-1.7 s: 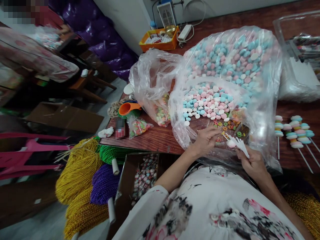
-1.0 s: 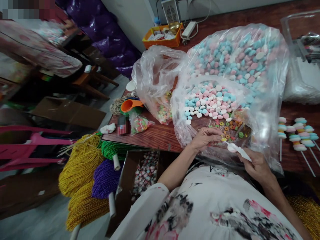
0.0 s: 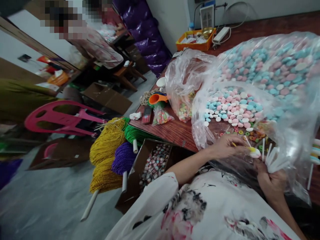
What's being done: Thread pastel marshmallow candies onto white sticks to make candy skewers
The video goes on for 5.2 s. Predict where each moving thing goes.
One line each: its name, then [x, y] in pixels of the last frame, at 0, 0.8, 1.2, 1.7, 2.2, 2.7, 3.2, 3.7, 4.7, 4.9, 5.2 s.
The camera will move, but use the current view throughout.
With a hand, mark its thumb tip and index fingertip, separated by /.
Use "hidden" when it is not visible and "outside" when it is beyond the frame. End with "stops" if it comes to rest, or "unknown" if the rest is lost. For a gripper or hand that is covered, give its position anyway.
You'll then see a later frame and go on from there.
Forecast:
bundle of white sticks: [274, 162] [273, 157] [265, 156] [257, 150] [257, 152] [260, 155] [260, 156] outside [269, 159] [267, 157] [263, 155]
white skewer stick with pink marshmallow: [255, 153] [257, 153] [252, 152] [246, 148] [246, 150] [242, 148] [244, 147] [290, 158] [249, 151] stops
yellow candy ring: [252, 150] [254, 149] [249, 148] [243, 144] [243, 146] [239, 144] [241, 143] [291, 153] [247, 148] stops
blue and white marshmallow: hidden hidden hidden [234, 130] [238, 133] [239, 130] [241, 134] [292, 148] [245, 143] stops
left hand: [247, 147]/[245, 146] [206, 120]/[209, 119] [219, 133]/[221, 133] [235, 134]/[233, 127] [235, 136]/[239, 131] [236, 137]/[242, 136] [241, 139]/[246, 133] [263, 151]/[272, 146] [241, 136]/[235, 134] [245, 137]/[238, 134] [243, 135]/[243, 133]
right hand: [257, 162]/[256, 164] [259, 161]/[260, 169] [256, 160]/[255, 164] [251, 155]/[245, 151] [250, 158]/[245, 159] [244, 156]/[242, 162] [247, 154]/[240, 154] [283, 160]/[281, 166] [252, 159]/[248, 161] [253, 158]/[250, 164] [254, 158]/[250, 159]

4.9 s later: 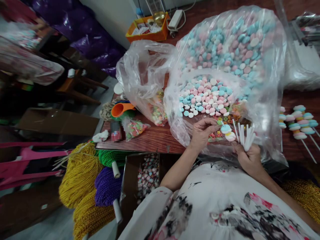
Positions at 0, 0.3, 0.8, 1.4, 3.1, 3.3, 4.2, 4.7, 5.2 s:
bundle of white sticks: [246, 138] [242, 137] [246, 140] [249, 142] [245, 135] [246, 136] [234, 130] [230, 132] [233, 139]
white skewer stick with pink marshmallow: [230, 136] [232, 137] [235, 142] [232, 143] [232, 138] [234, 139] [225, 133] [222, 134] [224, 140]
yellow candy ring: [229, 133] [229, 134] [232, 140] [229, 140] [230, 136] [231, 137] [223, 132] [219, 132] [221, 138]
blue and white marshmallow: [226, 129] [226, 130] [228, 137] [226, 137] [228, 133] [229, 134] [219, 129] [216, 129] [218, 136]
green candy ring: [219, 122] [220, 123] [219, 133] [218, 133] [225, 131] [226, 131] [217, 127] [213, 127] [215, 133]
left hand: [221, 127]/[216, 125] [220, 126]/[220, 122] [218, 131]/[220, 130] [216, 127]/[217, 127] [190, 118]/[192, 120] [187, 118]/[187, 120] [199, 123]/[199, 125] [206, 124]/[204, 118] [209, 130]/[207, 126]
right hand: [234, 143]/[234, 149] [235, 142]/[233, 145] [241, 147]/[240, 152] [236, 147]/[239, 155] [235, 143]/[238, 149] [236, 144]/[239, 151] [228, 137]/[229, 142] [226, 139]/[226, 142] [229, 144]/[230, 150]

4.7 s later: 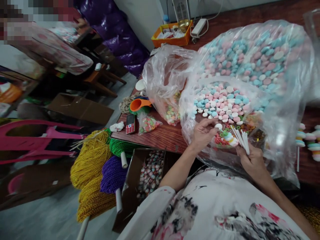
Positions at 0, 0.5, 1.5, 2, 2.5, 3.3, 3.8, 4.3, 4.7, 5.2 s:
bundle of white sticks: [243, 141] [246, 148] [248, 147] [252, 150] [258, 146] [270, 148] [277, 148] [268, 143] [279, 148] [266, 144]
white skewer stick with pink marshmallow: [234, 141] [235, 148] [238, 148] [235, 148] [241, 144] hidden hidden hidden hidden hidden
white skewer stick: hidden hidden hidden hidden hidden hidden hidden [252, 132] [262, 138] [250, 135]
yellow candy ring: [231, 139] [233, 146] [235, 145] [233, 145] [239, 141] hidden hidden hidden hidden hidden
blue and white marshmallow: [228, 136] [230, 143] [232, 142] [231, 142] [237, 137] hidden hidden hidden hidden hidden
green candy ring: [225, 133] [226, 139] [229, 138] [228, 138] [235, 133] hidden hidden hidden hidden hidden
white and pale blue marshmallow: [218, 127] [220, 132] [223, 129] [227, 132] [232, 128] hidden hidden hidden hidden hidden
left hand: [219, 129]/[218, 123] [223, 135]/[220, 132] [225, 133]/[221, 125] [225, 135]/[228, 132] [230, 135]/[232, 128] [225, 142]/[229, 138] [211, 120]/[210, 119] [204, 114]/[204, 118] [208, 116]/[207, 116] [217, 121]/[216, 115]
right hand: [238, 147]/[237, 150] [241, 153]/[241, 160] [242, 152]/[243, 159] [239, 153]/[241, 163] [244, 150]/[243, 158] unknown

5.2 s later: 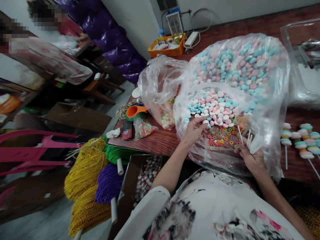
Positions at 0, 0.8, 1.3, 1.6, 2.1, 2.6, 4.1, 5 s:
bundle of white sticks: [255, 144] [246, 149] [238, 150] [250, 150] [263, 150] [264, 154] [250, 149] [252, 151]
white skewer stick: [241, 136] [227, 140] [228, 142] [229, 144] [235, 141] [237, 141] [232, 145] [231, 145]
white marshmallow: [206, 123] [216, 128] [218, 132] [221, 135] [229, 131] [242, 146] [237, 149] [236, 150]
orange candy ring: hidden hidden hidden hidden hidden hidden [224, 137] [233, 148]
left hand: [209, 124]/[208, 118] [218, 132]/[215, 124] [219, 136]/[218, 129] [218, 138]/[222, 134] [228, 135]/[230, 129] [241, 152]/[246, 143] [226, 136]/[221, 133] [235, 147]/[227, 127]
right hand: [239, 145]/[236, 139] [237, 153]/[237, 162] [235, 155]/[231, 158] [235, 155]/[230, 150] [238, 151]/[235, 147] [242, 154]/[239, 151] [240, 156]/[238, 157] [235, 155]/[235, 161]

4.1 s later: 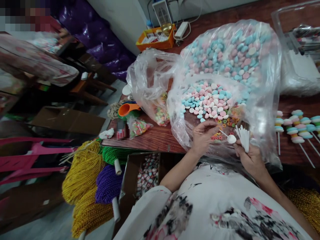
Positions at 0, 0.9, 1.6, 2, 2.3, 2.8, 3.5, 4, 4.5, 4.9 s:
bundle of white sticks: [244, 139] [246, 140] [258, 140] [251, 138] [245, 139] [238, 141] [237, 140] [236, 139] [235, 140] [274, 129]
white skewer stick: [227, 136] [225, 136] [235, 133] [231, 132] [224, 134] [221, 135] [222, 136] [222, 135] [223, 134] [250, 126]
white marshmallow: [231, 139] [230, 140] [238, 137] [234, 137] [229, 139] [226, 140] [227, 140] [226, 139] [225, 138] [251, 129]
orange candy ring: [218, 128] [227, 138] [236, 135] [232, 134] [226, 136] [223, 137] [223, 137] [222, 137] [237, 131] [250, 126]
blue marshmallow: hidden hidden hidden hidden [206, 124] [211, 126] [212, 125] [215, 126] [221, 128] [249, 121]
left hand: [219, 127]/[215, 125] [229, 137]/[220, 118] [201, 119]/[203, 118] [199, 118]/[200, 116] [208, 124]/[205, 115] [213, 129]/[210, 123] [212, 129]/[212, 123] [213, 133]/[217, 129] [220, 141]/[225, 135] [222, 123]/[227, 115]
right hand: [234, 146]/[232, 147] [230, 145]/[230, 151] [238, 142]/[237, 144] [235, 143]/[234, 145] [231, 144]/[231, 150] [228, 146]/[229, 153] [230, 146]/[229, 150] [229, 146]/[228, 149] [225, 145]/[222, 148] [248, 134]/[248, 139]

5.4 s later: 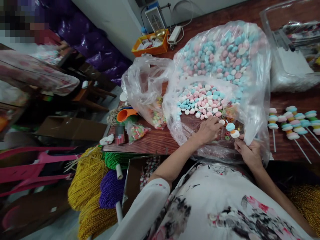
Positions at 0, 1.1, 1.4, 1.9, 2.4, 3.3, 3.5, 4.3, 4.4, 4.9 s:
bundle of white sticks: [251, 131] [237, 141] [233, 140] [237, 138] [233, 140] [232, 146] [234, 148] [244, 137] [242, 138] [239, 139]
white skewer stick: [233, 131] [223, 139] [222, 138] [222, 138] [222, 138] [222, 140] [225, 142] [231, 134] [230, 134] [228, 135]
white marshmallow: [235, 134] [226, 141] [225, 140] [225, 140] [225, 141] [224, 141] [227, 143] [233, 136] [232, 136] [230, 137]
orange candy ring: [233, 131] [223, 139] [222, 138] [223, 139] [222, 139] hidden hidden [231, 134] [230, 134] [228, 135]
blue marshmallow: [230, 127] [219, 135] [218, 135] [219, 134] [218, 136] [220, 137] [224, 141] [229, 131] [227, 131] [225, 132]
yellow-orange candy ring: hidden [208, 129] [210, 131] [210, 129] [211, 131] [215, 134] [218, 138] [226, 128] [225, 128] [223, 129]
left hand: [218, 129]/[221, 126] [209, 131]/[206, 125] [213, 133]/[210, 131] [210, 133]/[206, 130] [210, 130]/[207, 123] [217, 136]/[218, 132] [221, 142]/[220, 137] [200, 122]/[202, 121] [199, 125]/[201, 124] [201, 123]/[202, 125]
right hand: [235, 138]/[236, 144] [229, 147]/[230, 152] [229, 147]/[228, 150] [227, 144]/[229, 151] [228, 146]/[229, 151] [227, 149]/[229, 156] [227, 149]/[230, 157] [233, 141]/[236, 151] stops

